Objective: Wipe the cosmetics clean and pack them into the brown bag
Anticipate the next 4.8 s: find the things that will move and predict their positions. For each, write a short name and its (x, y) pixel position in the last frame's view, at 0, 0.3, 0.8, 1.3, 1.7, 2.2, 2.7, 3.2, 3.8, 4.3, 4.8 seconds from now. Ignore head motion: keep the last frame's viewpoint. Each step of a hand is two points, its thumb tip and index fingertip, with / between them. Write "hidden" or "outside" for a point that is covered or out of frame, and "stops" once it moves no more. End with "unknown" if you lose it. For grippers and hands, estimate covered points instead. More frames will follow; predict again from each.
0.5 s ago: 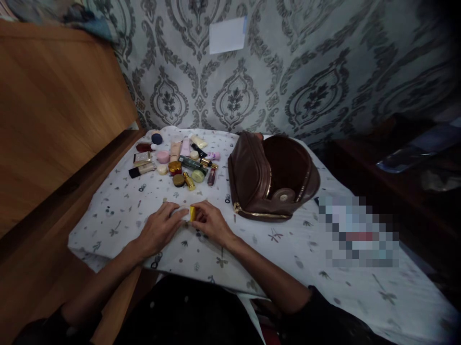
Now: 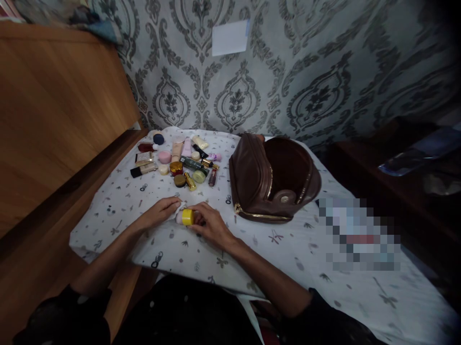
small pink bottle with yellow cap: (185, 217) (185, 215) (190, 207) (193, 205) (191, 211) (191, 208) (192, 215) (190, 214) (187, 220) (188, 214) (187, 212)
white wipe: (176, 208) (172, 212) (172, 216) (176, 221) (175, 217) (174, 217) (179, 221) (176, 218) (176, 221) (184, 221) (178, 222)
left hand: (183, 204)/(183, 209) (181, 203)/(175, 210) (180, 205)/(178, 211) (183, 211)/(182, 218) (179, 207)/(174, 211) (179, 211)/(177, 215) (185, 215)/(185, 211) (182, 211)/(182, 210) (183, 211)/(184, 209) (181, 226)/(192, 221) (171, 225)/(182, 223)
right hand: (189, 227)/(185, 212) (186, 224)/(187, 208) (189, 218)/(194, 202) (193, 215)/(197, 203) (192, 220)/(193, 209) (191, 217)/(196, 205) (189, 225)/(187, 207) (190, 224)/(189, 210) (189, 226)/(185, 214) (191, 226)/(186, 210) (187, 224)/(188, 209)

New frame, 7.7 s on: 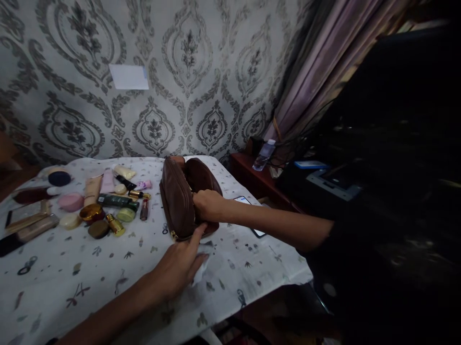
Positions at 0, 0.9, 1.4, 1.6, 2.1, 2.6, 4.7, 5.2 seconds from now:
white wipe: (202, 263) (198, 263) (130, 259) hidden hidden hidden hidden hidden
foundation bottle with black cap: (27, 235) (27, 235) (27, 235) (27, 235) (28, 230) hidden (103, 255) (105, 255)
left hand: (204, 254)/(207, 224) (199, 256)/(203, 222) (134, 251)/(137, 244) (95, 242)/(98, 234) (6, 231)/(8, 223) unknown
right hand: (199, 211)/(195, 205) (202, 198)/(201, 202) (170, 225)/(184, 239) (139, 258)/(153, 267) (94, 268)/(108, 274) (100, 273)/(105, 281) (122, 260)/(102, 250) unknown

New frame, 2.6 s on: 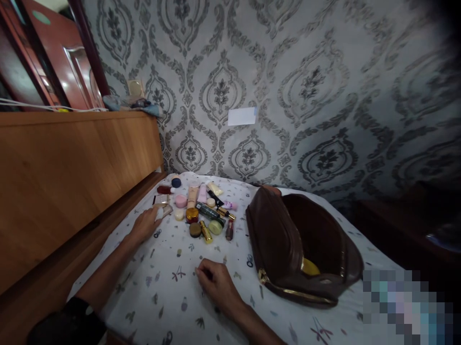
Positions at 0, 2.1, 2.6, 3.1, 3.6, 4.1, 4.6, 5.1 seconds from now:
white wipe: hidden hidden hidden hidden (173, 230) (171, 274) (172, 266) (174, 260)
foundation bottle with black cap: hidden (196, 254) (197, 254) (197, 254) (206, 248) (208, 253) stops
round pink and white powder jar: (189, 180) (189, 180) (189, 180) (191, 178) (180, 227) (181, 274) (187, 270) (180, 274)
right hand: (197, 270)/(199, 280) (209, 269)/(199, 251) unknown

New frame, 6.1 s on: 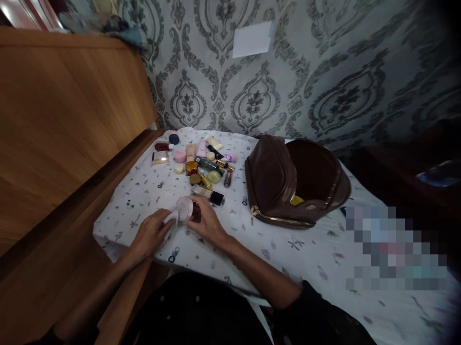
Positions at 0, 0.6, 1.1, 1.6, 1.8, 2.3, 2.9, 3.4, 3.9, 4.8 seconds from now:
white wipe: (171, 219) (180, 211) (182, 204) (172, 204) (175, 204) (192, 208) (199, 218) (208, 223) (202, 220) (206, 228)
round pink and white powder jar: (187, 209) (188, 205) (191, 207) (187, 206) (190, 206) (205, 210) (215, 216) (228, 219) (213, 218) (226, 224)
left hand: (175, 219)/(175, 221) (179, 215)/(189, 207) (182, 205)/(189, 196) (176, 197)/(180, 193) (179, 199)/(184, 194) (195, 207)/(202, 200) (201, 216)/(208, 209) (212, 223)/(219, 218) (202, 220)/(211, 211) (208, 229)/(215, 220)
right hand: (184, 221)/(186, 199) (190, 214)/(192, 191) (190, 216)/(191, 191) (192, 214)/(188, 196) (190, 213)/(188, 197) (201, 217)/(200, 205) (210, 221)/(209, 209) (223, 223)/(223, 216) (203, 226)/(205, 220) (222, 230)/(220, 219)

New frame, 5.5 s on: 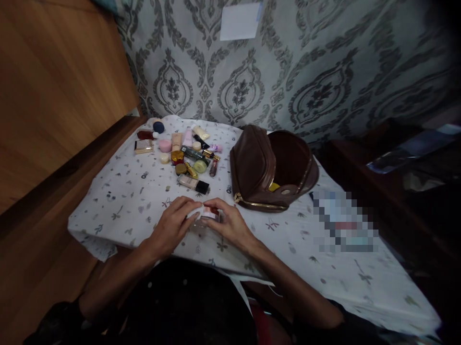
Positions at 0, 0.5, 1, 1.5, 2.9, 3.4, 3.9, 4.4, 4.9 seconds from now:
white wipe: (195, 214) (200, 222) (202, 219) (194, 206) (210, 219) (217, 207) (224, 204) (224, 204) (219, 194)
round pink and white powder jar: (210, 214) (223, 219) (223, 208) (210, 212) (222, 208) (234, 210) (237, 208) (234, 210) (239, 211)
left hand: (197, 213)/(205, 206) (204, 222)/(209, 215) (205, 221)/(209, 214) (196, 205)/(202, 197) (208, 225)/(222, 218) (217, 208)/(228, 201) (230, 206)/(237, 200) (228, 204)/(236, 197) (229, 191)/(223, 181)
right hand: (203, 220)/(204, 208) (218, 224)/(216, 211) (225, 199)/(224, 197) (214, 203)/(208, 201) (237, 196)/(223, 199) (237, 211)/(229, 199) (249, 197)/(237, 197) (246, 201)/(225, 197) (244, 218)/(232, 200)

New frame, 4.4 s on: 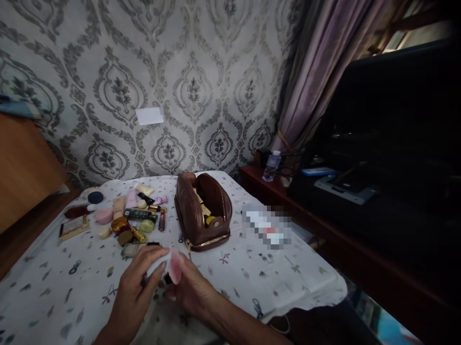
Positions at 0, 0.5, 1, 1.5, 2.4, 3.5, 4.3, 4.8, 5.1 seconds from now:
white wipe: (158, 266) (157, 255) (171, 268) (170, 265) (167, 272) (172, 272) (173, 270) (172, 267) (153, 259)
round pink and white powder jar: (174, 266) (172, 267) (187, 244) (192, 239) hidden hidden hidden hidden (194, 191)
left hand: (162, 264)/(169, 252) (162, 250)/(161, 239) (175, 264)/(180, 250) (174, 264)/(180, 251) (170, 269)/(174, 256) (170, 272)/(176, 259) (170, 272)/(177, 258) (170, 269)/(176, 257) (156, 254)/(161, 245)
right hand: (178, 253)/(166, 255) (175, 274)/(168, 257) (197, 242)/(185, 235) (188, 248)/(187, 230) (199, 180)/(197, 177) (193, 188)/(195, 183) (196, 189)/(197, 186) (178, 208)/(189, 221) (160, 242)/(172, 256)

